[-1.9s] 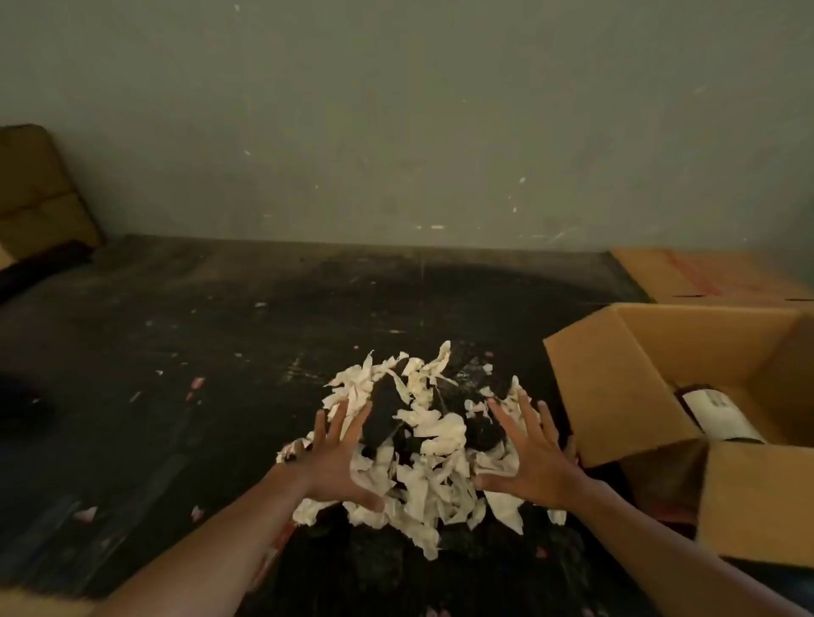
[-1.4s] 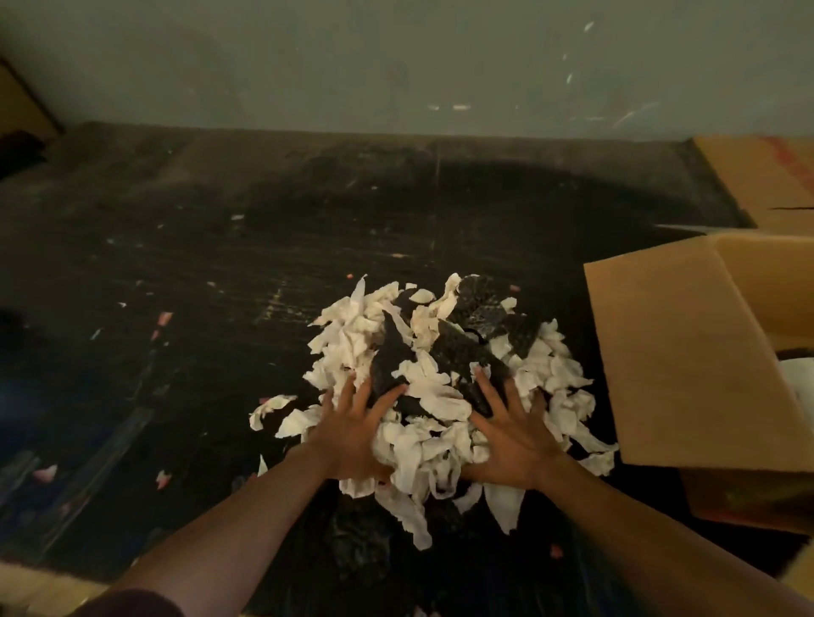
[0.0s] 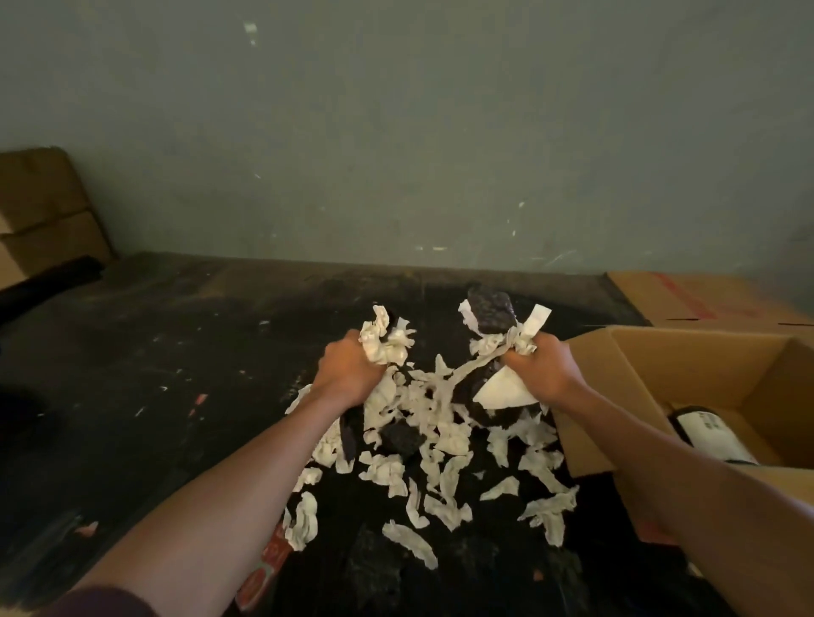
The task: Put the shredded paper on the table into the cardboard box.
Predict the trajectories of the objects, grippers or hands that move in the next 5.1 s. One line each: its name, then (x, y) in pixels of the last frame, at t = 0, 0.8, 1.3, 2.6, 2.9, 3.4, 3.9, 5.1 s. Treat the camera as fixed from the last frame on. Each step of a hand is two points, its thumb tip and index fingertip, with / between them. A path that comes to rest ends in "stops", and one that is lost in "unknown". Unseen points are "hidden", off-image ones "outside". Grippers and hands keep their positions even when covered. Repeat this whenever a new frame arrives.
bunch of white and black shredded paper: (379, 346) (626, 302) (698, 356) (691, 415) (705, 421) hidden hidden hidden
bunch of white and black shredded paper: (505, 352) (756, 328) (762, 385) (769, 428) (758, 434) hidden hidden hidden
left hand: (389, 359)/(370, 347) (640, 309)/(613, 301) (717, 367)/(665, 351) (709, 453)/(682, 450) (715, 389)/(696, 374) (587, 404)/(563, 373) (416, 557)/(363, 507) (338, 409)/(311, 407)
right hand: (501, 353)/(508, 350) (755, 327)/(765, 317) (751, 383)/(739, 379) (768, 415)/(751, 398) (739, 396)/(727, 382) (634, 395)/(627, 362) (521, 527)/(516, 474) (482, 382)/(495, 381)

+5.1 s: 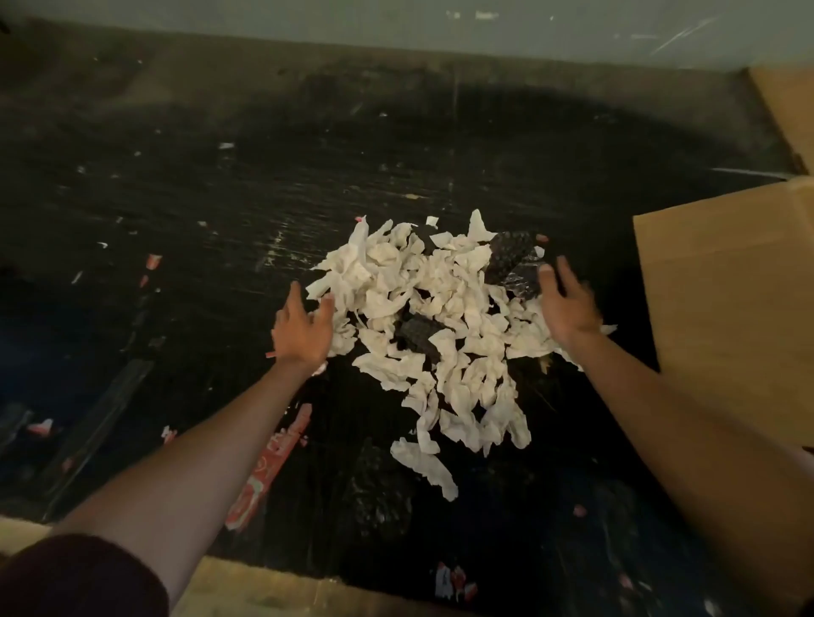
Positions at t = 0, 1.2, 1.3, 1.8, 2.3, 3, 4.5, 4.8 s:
bunch of white shredded paper: (375, 280) (391, 288) (391, 281) (354, 252) (456, 208) outside outside outside
bunch of white shredded paper: (464, 293) (455, 290) (453, 284) (486, 251) (698, 203) outside outside outside
left hand: (331, 293)/(295, 284) (394, 307)/(388, 277) (392, 296)/(389, 273) (366, 262)/(347, 268) (474, 219)/(441, 250) outside outside outside
right hand: (541, 264)/(555, 257) (460, 331)/(460, 308) (458, 328)/(454, 302) (480, 269)/(491, 278) (685, 222)/(701, 244) outside outside outside

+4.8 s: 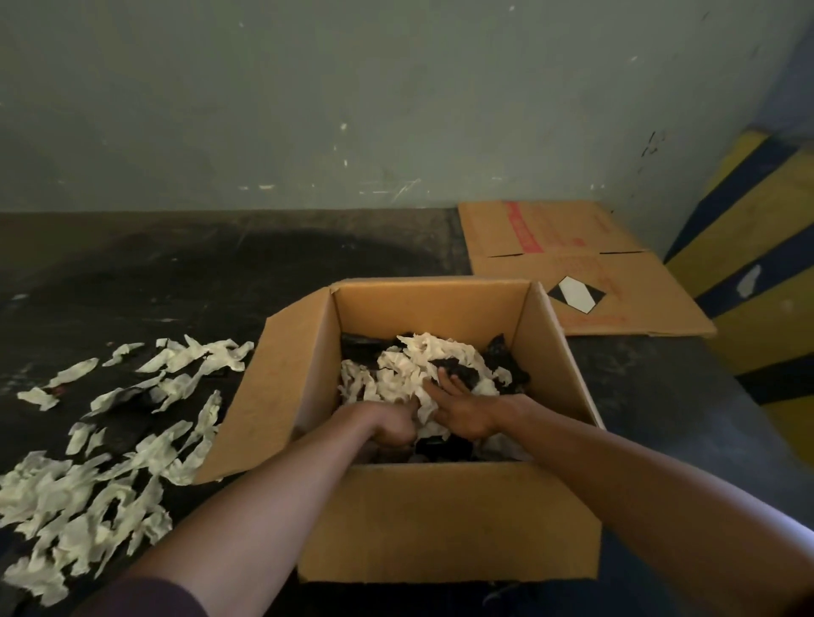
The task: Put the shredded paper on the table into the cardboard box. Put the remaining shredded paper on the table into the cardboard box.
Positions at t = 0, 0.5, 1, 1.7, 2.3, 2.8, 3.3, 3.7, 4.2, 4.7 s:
left hand: (402, 430)/(411, 395) (424, 431)/(430, 402) (439, 397)/(423, 362) (426, 427)/(408, 424) (341, 350)/(336, 317) (55, 561)/(38, 493) outside (53, 532)/(17, 496) outside (45, 440)/(54, 420)
right hand: (434, 413)/(426, 380) (447, 425)/(450, 389) (443, 375)/(444, 357) (462, 424)/(479, 414) (410, 349)/(426, 310) (139, 531)/(161, 455) outside/(173, 531) (83, 520)/(124, 455) (194, 432)/(229, 405) (129, 442)/(158, 408)

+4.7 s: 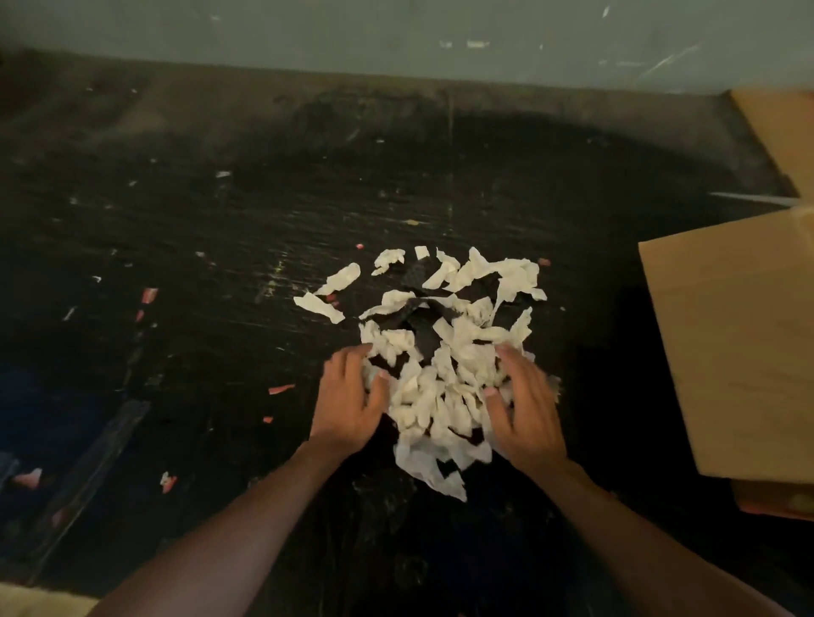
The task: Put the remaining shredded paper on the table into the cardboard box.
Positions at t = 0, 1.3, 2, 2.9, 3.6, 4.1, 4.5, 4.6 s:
bunch of black and white paper scraps: (401, 337) (385, 401) (390, 395) (366, 313) outside outside outside outside
bunch of white shredded paper: (464, 375) (454, 404) (464, 410) (619, 340) hidden outside outside outside
left hand: (382, 368)/(366, 341) (390, 496)/(410, 385) (390, 411)/(381, 382) (383, 319)/(353, 303) outside outside outside outside
right hand: (488, 384)/(500, 345) (456, 481)/(438, 376) (459, 411)/(469, 404) (575, 324)/(577, 342) outside outside outside outside

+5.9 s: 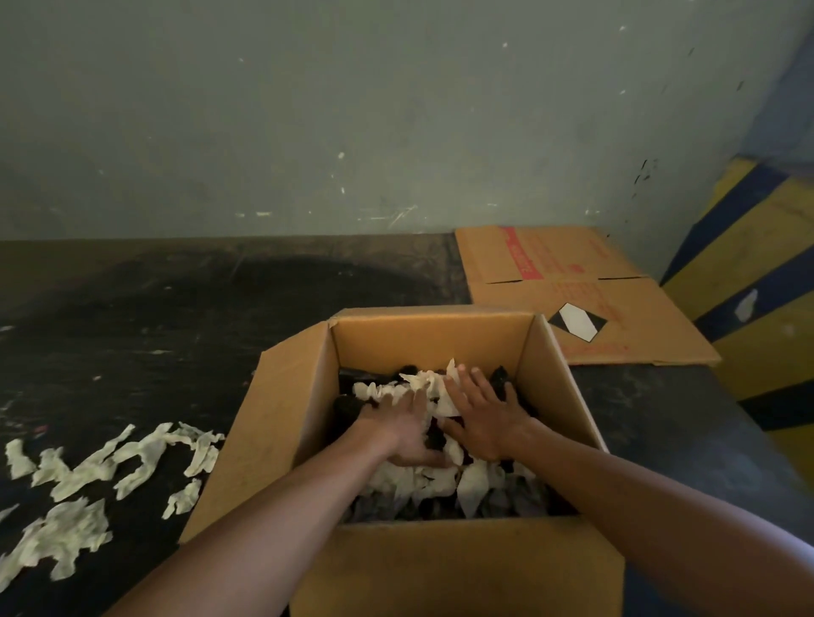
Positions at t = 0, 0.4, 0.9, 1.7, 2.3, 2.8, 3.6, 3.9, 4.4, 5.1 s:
bunch of black and white paper scraps: (407, 426) (366, 421) (366, 421) hidden hidden hidden hidden hidden hidden hidden
small bunch of white paper strips: (61, 534) (61, 534) (61, 534) (61, 534) (61, 534) (61, 534) (61, 534) (61, 534) (61, 532) (79, 541)
small bunch of crumpled white paper scraps: (165, 452) (165, 452) (165, 452) (165, 452) (165, 452) (165, 452) (165, 452) (125, 441) (154, 458) (198, 489)
left hand: (453, 456)/(423, 388) (448, 465)/(427, 402) (438, 478)/(422, 433) (371, 415)/(368, 376) outside outside outside (39, 446)/(44, 423) (38, 513)/(59, 448) (70, 550)/(90, 528)
right hand: (441, 420)/(446, 378) (447, 423)/(455, 390) (449, 467)/(442, 426) (437, 408)/(440, 371) outside/(30, 612) outside/(130, 584) (174, 424)/(208, 399) (76, 463)/(101, 416) (122, 475)/(130, 457) (171, 509)/(179, 487)

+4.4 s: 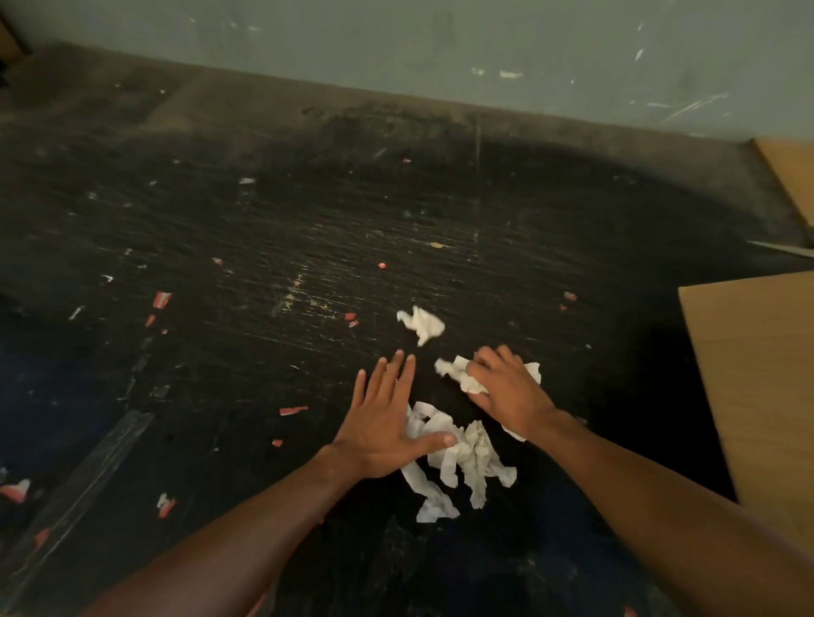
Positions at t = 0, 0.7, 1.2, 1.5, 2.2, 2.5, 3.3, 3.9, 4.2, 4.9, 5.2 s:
small bunch of white paper strips: (445, 452) (435, 455) (441, 419) (436, 406) (368, 440) (342, 403) (258, 406) (282, 371) (276, 376) (325, 351) (376, 326)
small bunch of crumpled white paper scraps: (481, 378) (533, 423) (547, 400) (525, 468) (499, 473) (469, 403) (451, 382) (417, 290) (416, 299) (438, 337) (515, 320)
left hand: (454, 437)/(411, 353) (465, 475)/(464, 450) (466, 430)/(457, 423) (445, 412)/(433, 418) (389, 438)/(372, 451) (344, 399)/(352, 411) (254, 405)/(265, 422) (276, 365)/(290, 372) (270, 371)/(286, 378) (318, 343)/(332, 351) (372, 317)/(386, 332)
right hand: (466, 394)/(463, 373) (524, 442)/(527, 420) (535, 399)/(538, 404) (527, 499)/(527, 479) (509, 511)/(508, 492) (479, 409)/(470, 385) (440, 388)/(445, 369) (415, 291)/(419, 272) (414, 306)/(418, 283) (432, 331)/(434, 334) (510, 312)/(511, 316)

